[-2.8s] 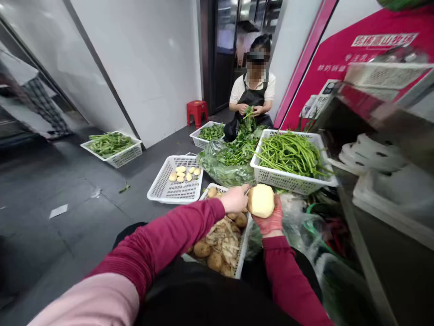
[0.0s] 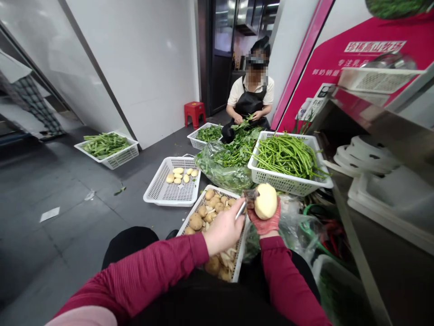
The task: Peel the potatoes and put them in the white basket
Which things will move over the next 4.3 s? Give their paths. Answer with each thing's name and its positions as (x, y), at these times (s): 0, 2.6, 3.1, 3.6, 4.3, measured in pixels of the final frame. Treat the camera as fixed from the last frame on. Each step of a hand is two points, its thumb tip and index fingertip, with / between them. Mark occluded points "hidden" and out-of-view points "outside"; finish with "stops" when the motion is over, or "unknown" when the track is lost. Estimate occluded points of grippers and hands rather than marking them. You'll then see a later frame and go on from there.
metal vegetable peeler: (242, 207) (191, 197) (194, 198) (204, 207) (216, 231)
large round potato: (265, 201) (186, 173) stops
large oblong potato: hidden hidden hidden (230, 228) (229, 238)
left hand: (242, 222)/(245, 203) (192, 199)/(191, 198) (196, 200)/(194, 201) (206, 214)/(207, 205) (218, 237)/(219, 225)
right hand: (277, 197)/(262, 190) (228, 238)/(228, 239) (236, 229)/(243, 217) (233, 225)/(229, 226) (241, 229)/(225, 229)

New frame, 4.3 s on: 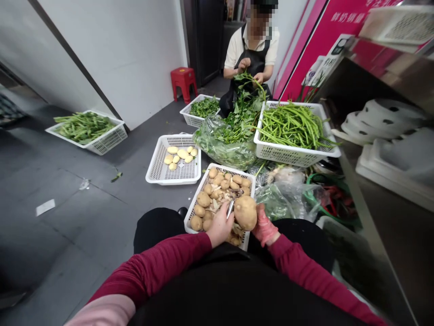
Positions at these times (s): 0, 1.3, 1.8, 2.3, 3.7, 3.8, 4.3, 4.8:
metal vegetable peeler: (231, 207) (238, 205) (229, 187) (229, 193) (247, 194) (241, 189) (247, 195) (228, 194)
large oblong potato: (245, 213) (243, 209) (239, 213) (239, 211) (258, 203) (256, 204) (257, 207) (259, 206)
left hand: (234, 213)/(233, 202) (237, 186)/(233, 188) (233, 182)/(230, 184) (230, 183)/(227, 185) (233, 184)/(235, 185) (233, 181)/(234, 183) (244, 186)/(243, 187) (226, 195)/(225, 192)
right hand: (260, 204)/(239, 205) (241, 221)/(240, 209) (238, 222)/(241, 206) (242, 215)/(245, 200) (254, 214)/(258, 195) (255, 214)/(256, 195) (260, 214)/(254, 196) (269, 199)/(252, 197)

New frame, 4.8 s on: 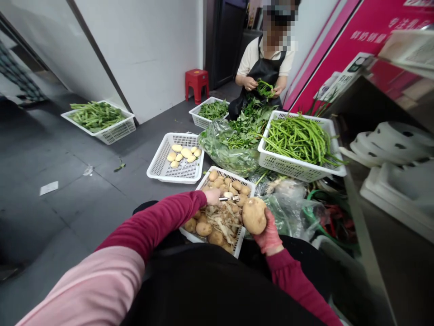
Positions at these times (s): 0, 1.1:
metal vegetable peeler: (224, 199) (243, 192)
large oblong potato: (254, 216) (248, 204)
left hand: (222, 199)/(222, 196) (242, 212)/(244, 196)
right hand: (265, 210)/(248, 205) (258, 190)/(248, 189)

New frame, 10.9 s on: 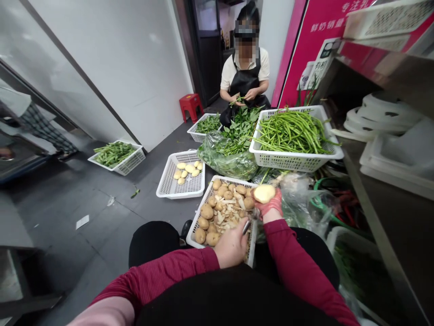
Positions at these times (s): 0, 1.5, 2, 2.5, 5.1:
metal vegetable peeler: (247, 225) (238, 196) (235, 198) (229, 199) (180, 185)
large oblong potato: hidden (254, 194) (255, 193) (256, 192) (184, 171)
left hand: (243, 233)/(247, 214) (239, 211)/(240, 196) (239, 209)/(241, 196) (233, 209)/(236, 194) (182, 189)/(182, 186)

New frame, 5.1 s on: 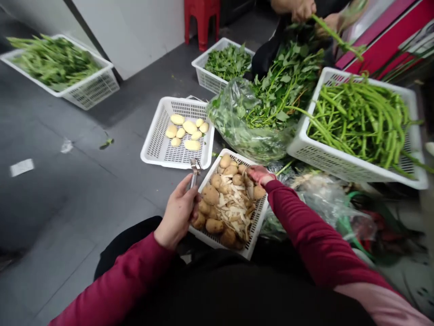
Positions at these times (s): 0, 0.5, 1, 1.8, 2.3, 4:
metal vegetable peeler: (195, 174) (217, 180) (229, 177) (248, 210) (274, 226) (268, 231)
smooth oval potato: hidden hidden hidden (300, 307) (290, 259) (308, 252)
left hand: (201, 186)/(196, 173) (222, 187)/(213, 180) (230, 195)/(231, 186) (259, 214)/(256, 210) (277, 208)/(273, 204) (266, 242)/(269, 216)

